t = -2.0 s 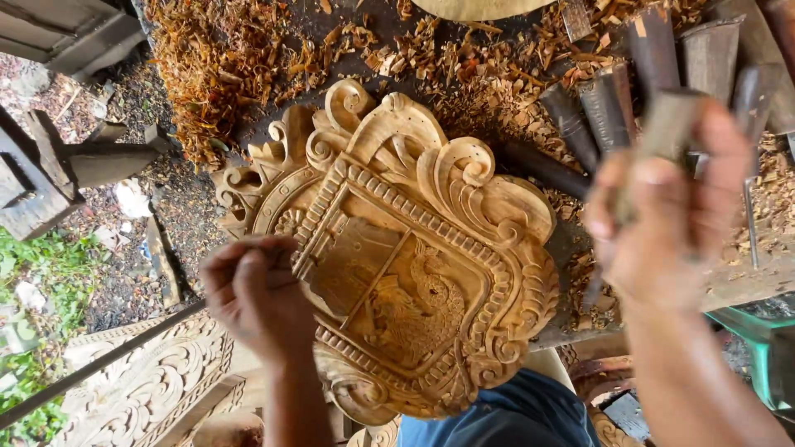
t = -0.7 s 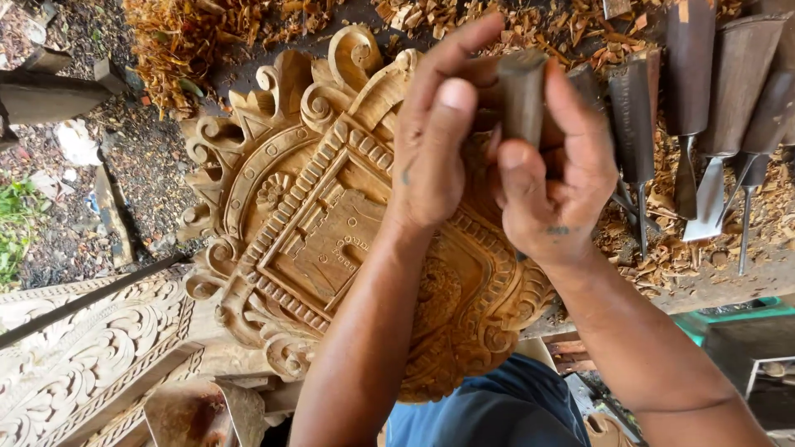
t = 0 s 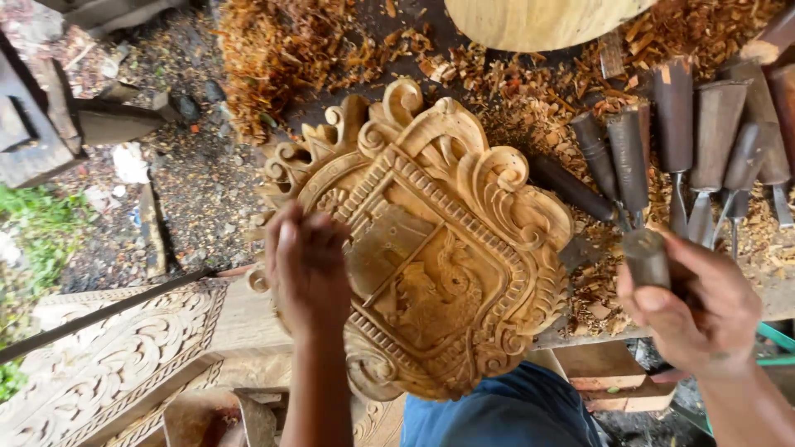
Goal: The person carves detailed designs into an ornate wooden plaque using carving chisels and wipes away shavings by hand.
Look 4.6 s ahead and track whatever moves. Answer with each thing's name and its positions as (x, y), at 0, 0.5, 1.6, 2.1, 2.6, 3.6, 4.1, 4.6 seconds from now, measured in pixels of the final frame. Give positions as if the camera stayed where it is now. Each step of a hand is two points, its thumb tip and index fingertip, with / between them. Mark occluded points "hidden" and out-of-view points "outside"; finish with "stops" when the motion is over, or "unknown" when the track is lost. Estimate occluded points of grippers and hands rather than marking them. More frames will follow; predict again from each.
wooden-handled carving chisel: (652, 279) (643, 309) (620, 331) (633, 321) (636, 292) (603, 319) (585, 308) (594, 317)
left hand: (282, 228)/(297, 211) (332, 358)/(333, 346) (623, 352)/(629, 312) (628, 324)/(638, 281) (630, 306)/(629, 250) (628, 301)/(610, 268) (613, 286)/(603, 268) (628, 323)/(614, 280)
right hand: (650, 297)/(671, 237) (630, 316)/(644, 258) (636, 352)/(620, 314) (667, 327)/(642, 308) (689, 298)/(668, 283) (647, 347)/(626, 330) (619, 343)/(609, 335) (650, 354)/(623, 328)

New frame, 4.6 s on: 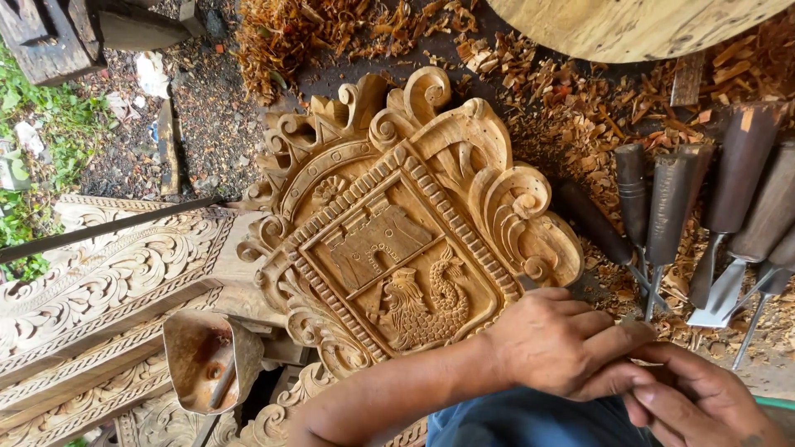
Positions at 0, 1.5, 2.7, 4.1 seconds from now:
wooden-handled carving chisel: (599, 348) (566, 319) (633, 211) (451, 125)
left hand: (639, 379)/(638, 326) (637, 388)/(623, 302) (433, 336)/(427, 307) (384, 315)/(372, 297)
right hand: (646, 393)/(625, 358) (620, 345)/(591, 326) (657, 208)/(634, 140) (435, 123)/(442, 59)

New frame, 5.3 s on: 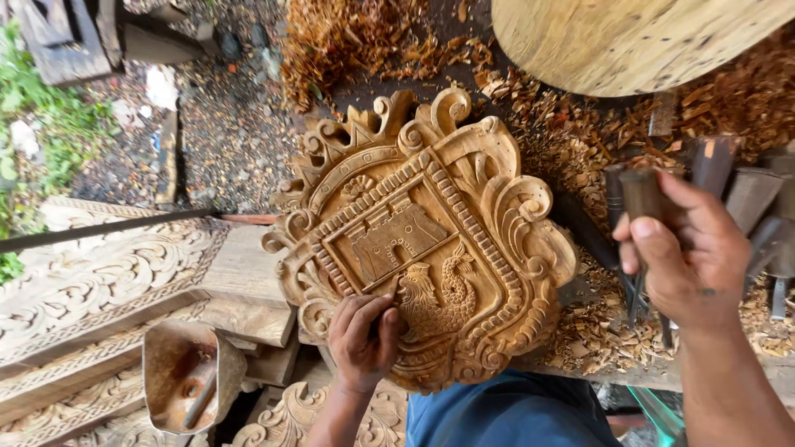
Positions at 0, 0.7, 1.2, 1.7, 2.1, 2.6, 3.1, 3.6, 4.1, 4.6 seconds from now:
wooden-handled carving chisel: (651, 246) (645, 322) (598, 314) (577, 330) (562, 339) (532, 335) (333, 254) (302, 235) (285, 252) (283, 241)
left hand: (391, 307)/(387, 298) (401, 335)/(401, 332) (404, 387)/(403, 378) (398, 401)/(400, 392) (392, 405)/(397, 394) (384, 404)/(387, 396) (333, 371)/(336, 362) (333, 379)/(334, 369) stops
right hand: (642, 226)/(650, 176) (623, 288)/(650, 234) (573, 296)/(606, 248) (548, 314)/(569, 282) (530, 322)/(555, 287) (507, 326)/(528, 290) (316, 233)/(323, 191) (288, 217)/(286, 176) (273, 241)/(266, 207) (274, 231)/(267, 191)

